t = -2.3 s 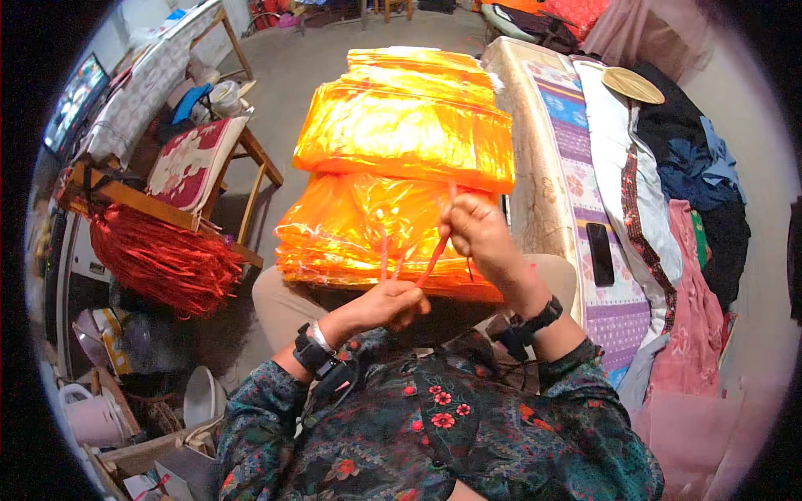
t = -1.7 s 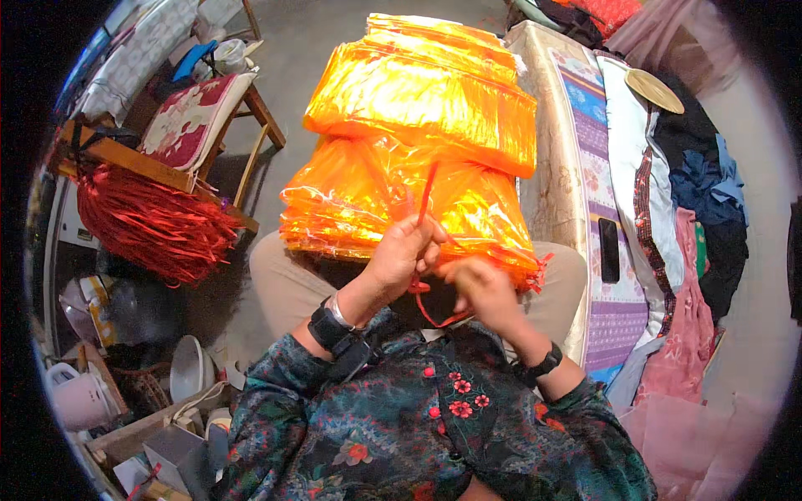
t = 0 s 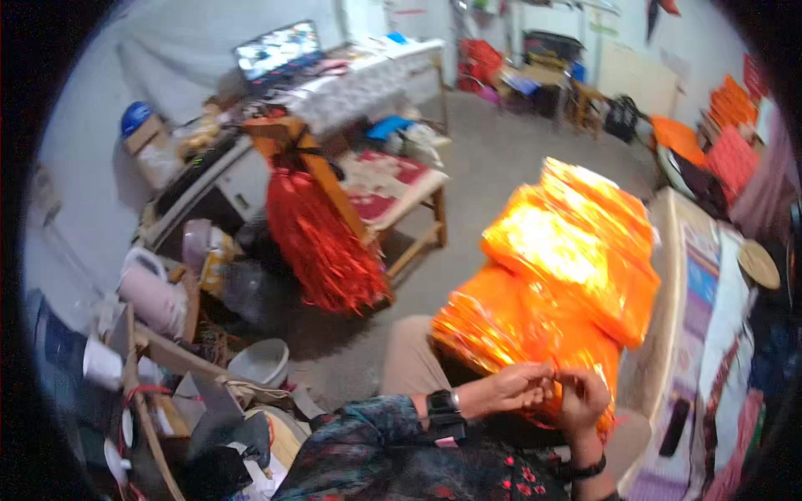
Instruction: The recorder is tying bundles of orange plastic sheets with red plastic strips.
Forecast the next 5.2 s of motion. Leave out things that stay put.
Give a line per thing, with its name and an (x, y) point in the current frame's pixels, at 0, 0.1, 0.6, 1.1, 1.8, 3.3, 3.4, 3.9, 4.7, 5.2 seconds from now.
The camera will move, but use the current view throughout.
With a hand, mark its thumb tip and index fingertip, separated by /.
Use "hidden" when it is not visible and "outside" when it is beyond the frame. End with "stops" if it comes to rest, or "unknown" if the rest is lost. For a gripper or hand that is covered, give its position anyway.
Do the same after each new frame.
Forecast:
red plastic strip: (555, 378) (546, 373) (538, 383) (523, 404) (526, 401) (590, 322) (587, 316) (454, 277) (554, 303) (611, 409)
orange plastic bag: (539, 336) (537, 327) (534, 322) (532, 321) (534, 325) (543, 326) (547, 327) (536, 319) (532, 317) (531, 339)
left hand: (546, 364)/(551, 378) (545, 370)/(546, 385) (527, 385)/(523, 383) (537, 374)/(545, 360) (533, 371)/(526, 373) (522, 304)/(518, 300) (545, 310)/(539, 305) (353, 249)/(365, 253) (518, 290)/(511, 271) (444, 306)/(445, 304)
right hand: (572, 374)/(567, 373) (552, 390)/(550, 388) (542, 372)/(547, 377) (546, 363)/(539, 373) (544, 367)/(541, 378) (590, 308)/(590, 315) (588, 304)/(588, 309) (593, 306)/(585, 309) (557, 311)/(568, 310) (620, 403)/(621, 397)

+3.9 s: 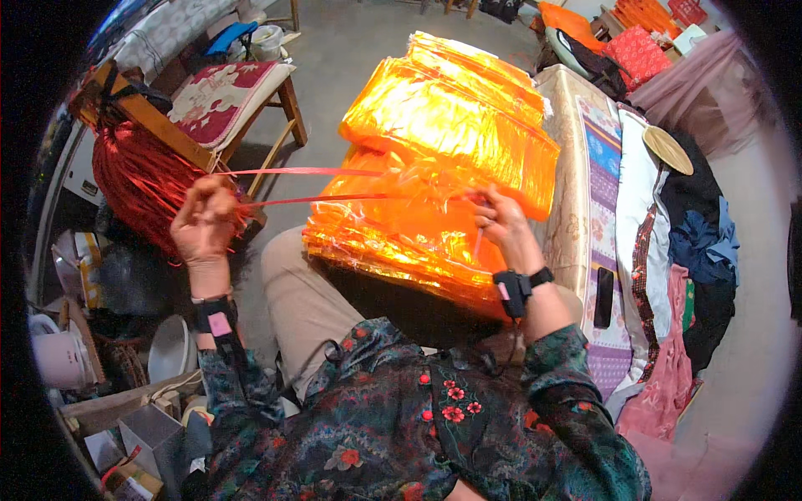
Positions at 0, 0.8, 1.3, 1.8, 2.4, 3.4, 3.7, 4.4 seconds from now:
red plastic strip: (313, 183) (449, 189) (538, 299) hidden hidden (544, 305) stops
orange plastic bag: (426, 207) (421, 207) (425, 232) (431, 228) stops
red plastic strip: hidden hidden hidden hidden hidden (372, 324) (309, 311) (304, 313)
left hand: (189, 189)/(203, 188) (400, 179)/(387, 159) (316, 217)/(317, 214) (301, 219)/(302, 209) (170, 198)/(169, 198) (417, 203)/(426, 214) (442, 241)/(448, 253) (448, 267)/(453, 269)
right hand: (492, 186)/(483, 190) (451, 197)/(464, 194) (543, 288)/(542, 282) (572, 278)/(569, 274) (530, 259)/(524, 256) (414, 338)/(407, 341) (462, 282)/(454, 277) (458, 283)/(447, 280)

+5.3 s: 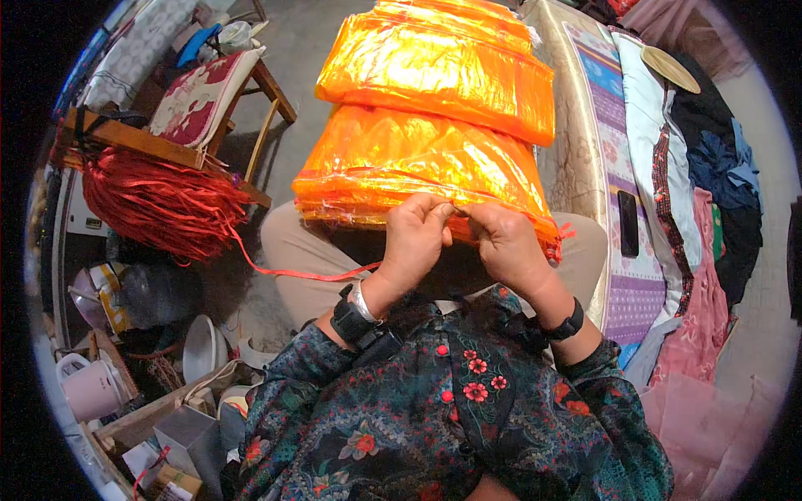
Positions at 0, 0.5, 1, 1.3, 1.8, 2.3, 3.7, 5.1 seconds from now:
orange plastic bag: (436, 70) (436, 70) (436, 70) (449, 81) (464, 72) (445, 98) (438, 168) (421, 157)
red plastic strip: (320, 276) (299, 274) (482, 118) (598, 155) (604, 176) (570, 180) (557, 189) hidden
long metal needle: (460, 210) (446, 181) (532, 181) (564, 182) (598, 185) (612, 135) (521, 183) hidden
left hand: (449, 203)/(454, 208) (391, 181)/(398, 187) (388, 56)/(392, 59) (446, 62)/(443, 51) (454, 66)/(454, 62) (494, 143)/(492, 122) (496, 177)/(491, 181) (467, 189)/(473, 176)
right hand: (483, 227)/(462, 208) (465, 192)/(448, 176) (603, 159)/(603, 152) (633, 190)/(626, 182) (579, 194)/(572, 189) (591, 145)/(585, 142) (529, 213)/(529, 206) (489, 176)/(460, 151)

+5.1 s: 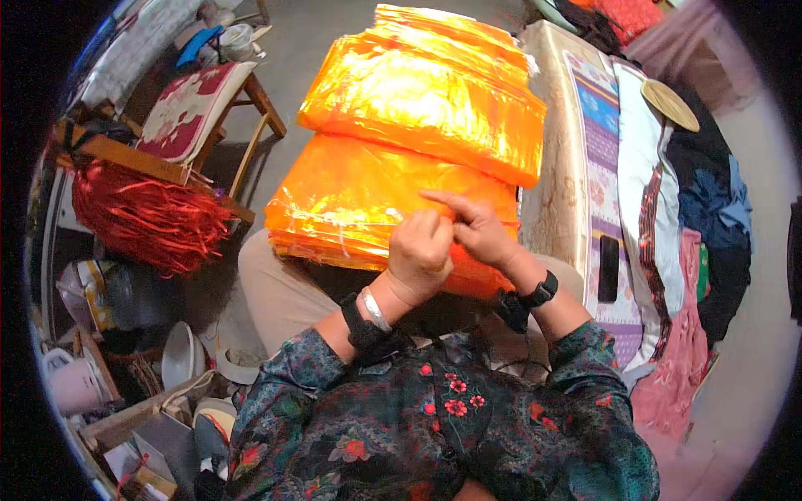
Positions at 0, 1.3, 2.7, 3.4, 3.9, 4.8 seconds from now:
orange plastic bag: (395, 200) (360, 191) (381, 197) (379, 201) (384, 201) (391, 201)
left hand: (436, 241)/(443, 229) (403, 187)/(402, 187) (388, 181)/(382, 166) (355, 191)/(356, 169) (353, 189)/(367, 179) (382, 185)/(381, 175)
right hand: (462, 225)/(434, 199) (402, 183)/(382, 164) (434, 148)/(420, 147) (422, 176)/(398, 175) (428, 173)/(401, 166) (425, 167)/(410, 171)

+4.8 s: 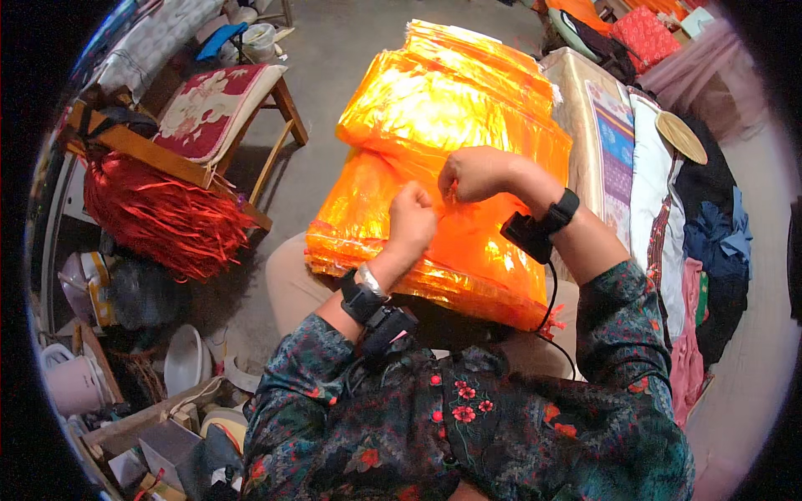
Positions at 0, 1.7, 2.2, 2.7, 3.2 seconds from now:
orange plastic bag: (432, 225) (445, 212) (456, 218) (444, 216) (443, 224)
left hand: (424, 209)/(424, 199) (424, 201)/(422, 201) (438, 192)/(446, 191) (452, 191)/(442, 187) (444, 185)/(429, 184)
right hand: (469, 196)/(453, 198) (485, 187)/(481, 185) (470, 183)/(459, 174) (472, 201)/(465, 209) (451, 286)/(448, 298)

